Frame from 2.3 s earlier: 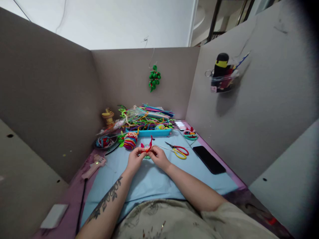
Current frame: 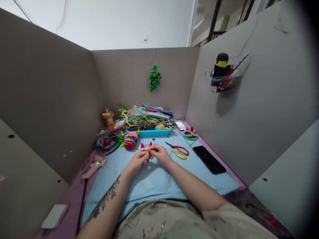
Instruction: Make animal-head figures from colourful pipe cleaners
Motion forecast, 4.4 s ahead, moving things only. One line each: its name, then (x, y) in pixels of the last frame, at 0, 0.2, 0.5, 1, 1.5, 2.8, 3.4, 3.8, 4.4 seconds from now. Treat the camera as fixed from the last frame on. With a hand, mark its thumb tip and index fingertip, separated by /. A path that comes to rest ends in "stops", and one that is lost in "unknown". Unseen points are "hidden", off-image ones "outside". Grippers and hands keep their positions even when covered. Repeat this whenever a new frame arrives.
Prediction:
left hand: (150, 154)/(152, 158) (150, 154)/(150, 158) (151, 154)/(150, 158) (151, 154)/(151, 153) (149, 152)/(149, 156) (149, 152)/(149, 152) (149, 152)/(148, 151) (146, 152)/(147, 145) (147, 154)/(148, 152)

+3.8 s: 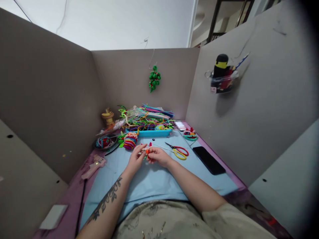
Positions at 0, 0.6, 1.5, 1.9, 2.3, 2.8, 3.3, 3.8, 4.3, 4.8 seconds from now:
left hand: (146, 152)/(148, 146) (147, 154)/(148, 152) (149, 154)/(147, 159) (148, 153)/(148, 157) (149, 154)/(146, 158) (148, 152)/(149, 154) (147, 153)/(148, 150) (148, 152)/(147, 155) (150, 153)/(149, 154) (148, 153)/(146, 158)

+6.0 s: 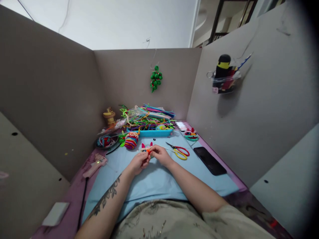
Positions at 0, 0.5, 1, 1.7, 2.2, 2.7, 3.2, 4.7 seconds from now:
right hand: (150, 153)/(151, 153) (150, 153)/(152, 157) (151, 151)/(149, 153) (150, 149)/(150, 153) (151, 151)/(151, 154) (151, 151)/(151, 153) (153, 147)/(152, 149) (154, 147)/(151, 146)

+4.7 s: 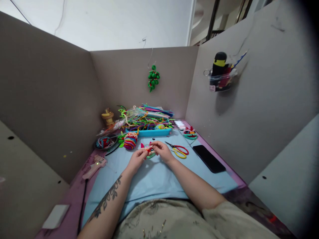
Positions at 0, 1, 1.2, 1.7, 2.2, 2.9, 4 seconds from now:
red pipe cleaner: (149, 149) (148, 152) (148, 153) (149, 152) (147, 152) (140, 149) (142, 149)
left hand: (148, 151)/(150, 155) (149, 153)/(149, 156) (149, 153)/(149, 158) (149, 153)/(150, 156) (148, 152)/(148, 156) (142, 148)/(144, 151) (142, 149)/(144, 151)
right hand: (153, 147)/(151, 146) (150, 152)/(148, 152) (150, 153)/(147, 152) (151, 151)/(150, 152) (151, 149)/(150, 148) (148, 126)/(150, 130) (158, 120)/(157, 121)

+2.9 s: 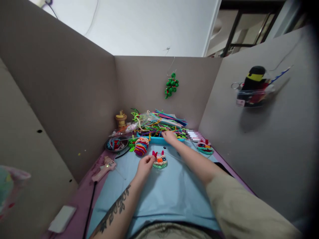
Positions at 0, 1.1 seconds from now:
right hand: (161, 132)/(162, 136) (172, 127)/(171, 128)

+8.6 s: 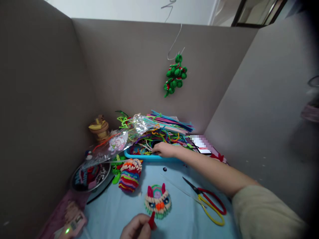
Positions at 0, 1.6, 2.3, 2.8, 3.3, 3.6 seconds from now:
short light blue pipe cleaner: hidden hidden hidden (156, 162) (154, 221) (160, 218)
right hand: (156, 154)/(152, 155) (157, 142)/(154, 141) (152, 146)/(146, 146) (161, 161)/(156, 155) (159, 231)/(156, 218) (164, 222)/(162, 218)

